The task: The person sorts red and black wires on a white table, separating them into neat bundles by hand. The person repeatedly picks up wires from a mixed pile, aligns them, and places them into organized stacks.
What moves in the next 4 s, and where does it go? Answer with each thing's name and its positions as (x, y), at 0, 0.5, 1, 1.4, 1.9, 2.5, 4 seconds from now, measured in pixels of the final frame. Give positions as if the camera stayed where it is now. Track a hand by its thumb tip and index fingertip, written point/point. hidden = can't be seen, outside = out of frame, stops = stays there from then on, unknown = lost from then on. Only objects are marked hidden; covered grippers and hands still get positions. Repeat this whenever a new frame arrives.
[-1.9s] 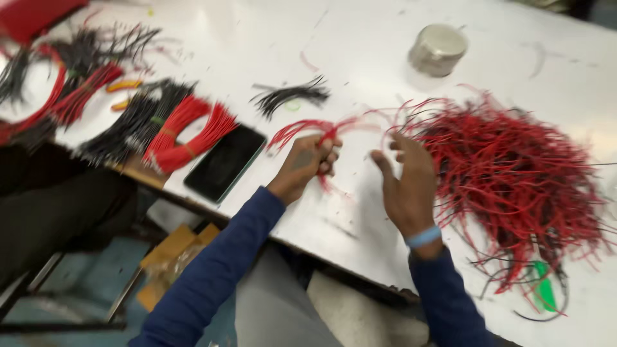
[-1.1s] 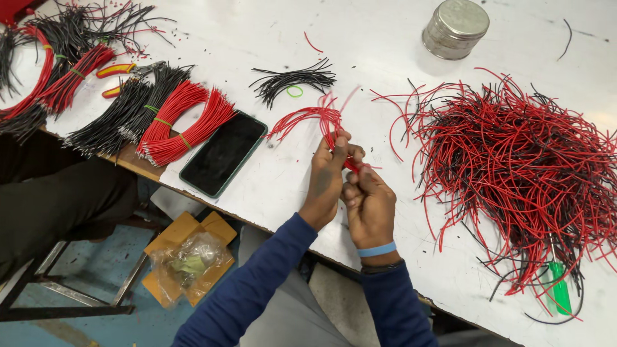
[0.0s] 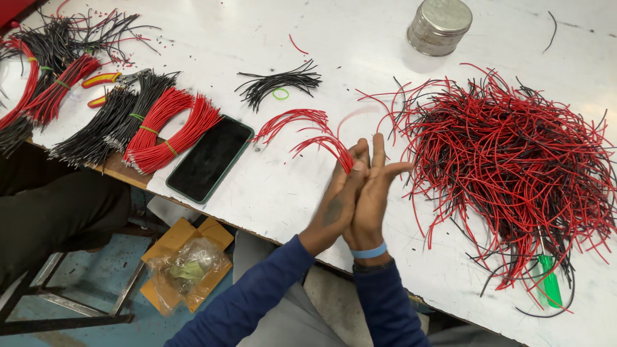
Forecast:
bunch of red wires: (341, 154) (349, 149) (334, 147) (327, 150) (285, 76) hidden hidden
left hand: (356, 164)/(364, 146) (366, 187)/(357, 184) (330, 150)/(340, 149) (330, 155)/(340, 153) (273, 85)/(280, 93) (284, 114)/(277, 102) (366, 112)/(367, 109)
right hand: (408, 173)/(376, 139) (347, 157)/(340, 170) (343, 151)/(342, 151) (354, 146)/(341, 137) (366, 162)/(370, 149) (340, 215)/(341, 210) (330, 210)/(333, 206)

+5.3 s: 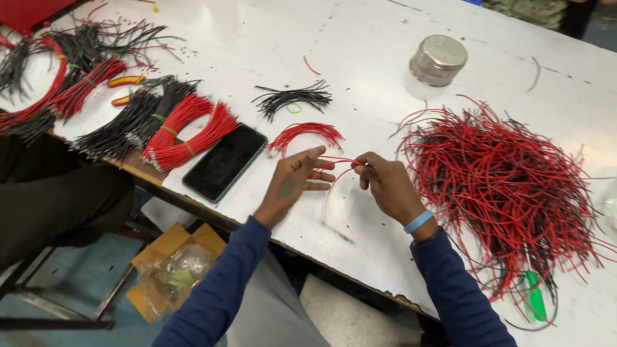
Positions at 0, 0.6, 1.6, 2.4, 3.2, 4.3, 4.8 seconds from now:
thin bunch of red wires: (349, 163) (344, 194) (336, 204) (339, 173) (340, 178) (340, 184) (326, 169)
left hand: (312, 156)/(323, 154) (339, 208)/(342, 183) (352, 190)/(353, 215) (342, 169)/(351, 166) (342, 181)/(347, 173) (352, 194)/(357, 189) (341, 177)/(345, 166)
right hand: (358, 170)/(356, 168) (362, 200)/(358, 187) (367, 187)/(352, 182) (349, 208)/(340, 205) (364, 215)/(357, 208) (362, 213)/(345, 203) (343, 179)/(341, 176)

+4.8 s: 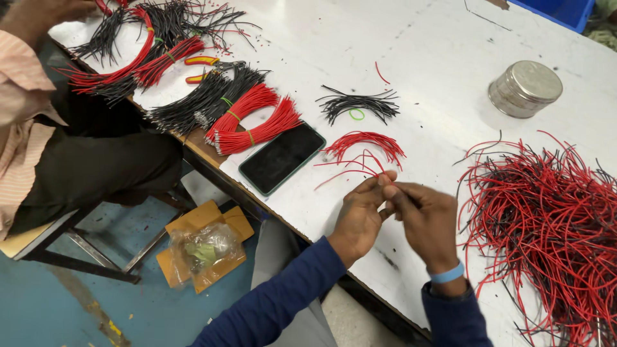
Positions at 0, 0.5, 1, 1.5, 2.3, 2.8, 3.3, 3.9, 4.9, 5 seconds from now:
thin bunch of red wires: (374, 173) (381, 126) (379, 139) hidden hidden hidden hidden hidden hidden hidden
handful of red wires: hidden hidden hidden hidden hidden hidden hidden (419, 207) (423, 204) (433, 208)
left hand: (388, 185)/(394, 175) (376, 138)/(381, 119) (352, 141)/(353, 143) (358, 145)/(362, 135) (354, 192)/(356, 185) unknown
right hand: (390, 187)/(387, 184) (419, 128)/(412, 140) (399, 143)/(407, 146) (388, 152)/(392, 138) unknown

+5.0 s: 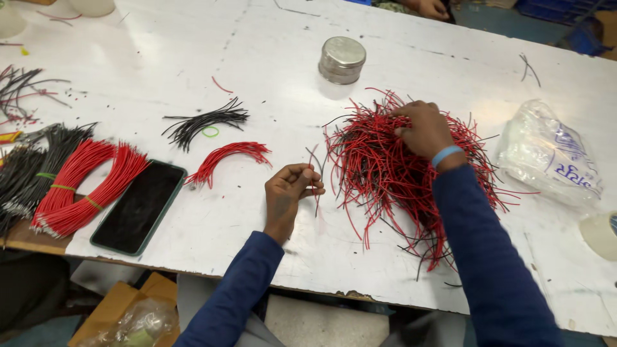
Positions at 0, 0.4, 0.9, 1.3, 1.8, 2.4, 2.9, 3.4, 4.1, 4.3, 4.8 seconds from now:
handful of red wires: (318, 183) (319, 203) (320, 200) (320, 206) (323, 201) (364, 170) (361, 177) (351, 168) (331, 183) (334, 185) (330, 211)
left hand: (308, 171)/(312, 169) (321, 184)/(325, 181) (325, 185)/(328, 183) (327, 191)/(329, 189) (326, 182)/(328, 178) (368, 147)/(374, 154) (353, 155)/(359, 154) (348, 152)/(342, 136) (314, 169)/(301, 152) (320, 174)/(308, 155) (307, 177)/(302, 162)
right hand: (394, 128)/(387, 117) (380, 143)/(378, 129) (373, 135)/(378, 130) (407, 114)/(402, 112) (415, 127)/(414, 129) (379, 148)/(374, 159) (371, 164)/(370, 169) (376, 151)/(363, 130) (329, 180)/(322, 170) (328, 184)/(325, 175) (389, 150)/(408, 156)

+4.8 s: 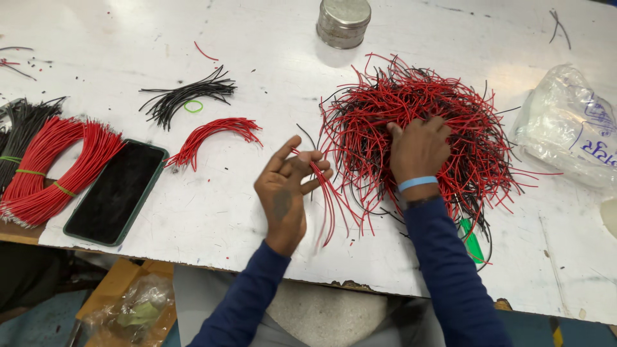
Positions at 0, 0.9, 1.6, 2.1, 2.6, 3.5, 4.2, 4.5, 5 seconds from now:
handful of red wires: (327, 191) (346, 207) (373, 175) (369, 170) (350, 178) (345, 179) (324, 181) (330, 178) (337, 162)
left hand: (302, 154)/(297, 137) (342, 163)/(356, 158) (373, 136)/(387, 129) (368, 129)/(384, 124) (316, 130)/(340, 130) (323, 128)/(348, 134) (301, 138)/(312, 128) (299, 131)/(315, 122) (280, 124)/(320, 111)
right hand: (393, 123)/(415, 129) (480, 113)/(466, 124) (420, 165)/(413, 158) (397, 181)/(389, 188) (394, 200)/(388, 194) (372, 203)/(361, 198) (414, 181)/(416, 174) (411, 164)/(419, 146) (342, 173)/(337, 181)

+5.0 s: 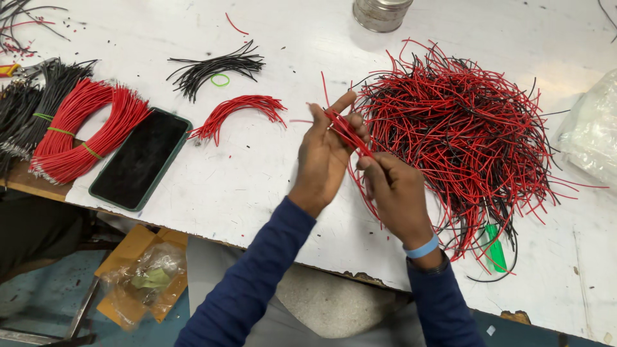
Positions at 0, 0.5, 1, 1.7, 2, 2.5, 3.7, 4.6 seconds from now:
handful of red wires: (362, 151) (362, 155) (351, 157) (350, 160) (345, 155) (350, 150) (346, 148) (335, 151)
left hand: (308, 105)/(350, 96) (268, 105)/(306, 78) (269, 94)/(300, 88) (304, 115)/(298, 89) (315, 116)/(318, 109) (312, 115)/(317, 103) (316, 116)/(324, 89) (288, 112)/(326, 83)
right hand: (367, 163)/(360, 170) (364, 168)/(352, 164) (356, 162)/(346, 174) (343, 169)/(346, 177) (343, 162)/(340, 164) (343, 156)/(337, 160) (340, 131)/(347, 160) (336, 128)/(328, 158)

